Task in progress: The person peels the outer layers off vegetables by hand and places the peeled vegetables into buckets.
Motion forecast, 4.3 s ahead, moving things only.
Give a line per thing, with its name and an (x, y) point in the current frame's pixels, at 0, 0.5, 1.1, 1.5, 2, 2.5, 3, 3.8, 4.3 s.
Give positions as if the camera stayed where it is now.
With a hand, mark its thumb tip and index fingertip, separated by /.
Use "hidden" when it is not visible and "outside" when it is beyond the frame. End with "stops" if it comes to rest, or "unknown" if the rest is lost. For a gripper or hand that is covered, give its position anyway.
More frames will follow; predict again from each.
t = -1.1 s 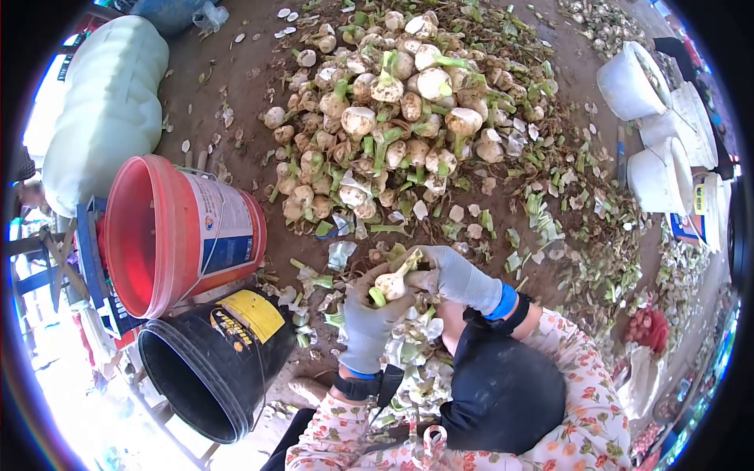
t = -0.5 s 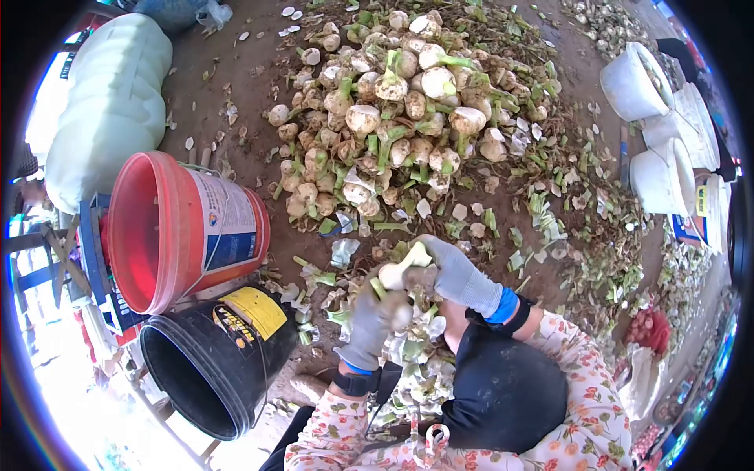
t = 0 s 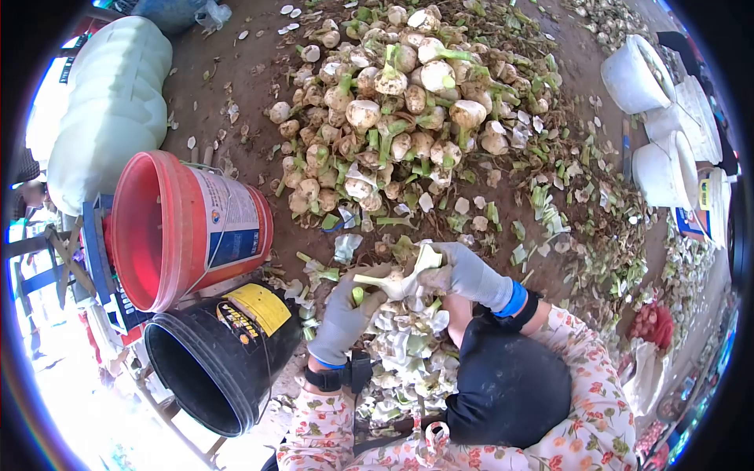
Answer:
white garlic bulb with green stalk: (396, 285) (385, 291) (390, 306) (338, 301) (194, 362) hidden hidden hidden hidden
peeled garlic bulb with short stem: (358, 296) (346, 307) (339, 315) (333, 331) (210, 390) hidden hidden hidden hidden
dirt-stained garlic bulb with green stalk: hidden hidden hidden hidden hidden (391, 258) (383, 287) (358, 292) (316, 296)
left hand: (387, 299)/(385, 275) (373, 295)/(370, 284) (365, 302)/(366, 292) (312, 303)/(327, 290) (186, 378)/(182, 361) (392, 301)/(357, 258) (402, 305)/(370, 264) (373, 297)/(341, 264) (305, 295)/(323, 277)
right hand: (417, 282)/(411, 270) (423, 293)/(418, 269) (412, 302)/(415, 298) (401, 307)/(405, 294) (445, 247)/(438, 227) (415, 230)/(410, 227) (398, 279)/(389, 266) (394, 309)/(389, 301) (467, 306)/(427, 295)

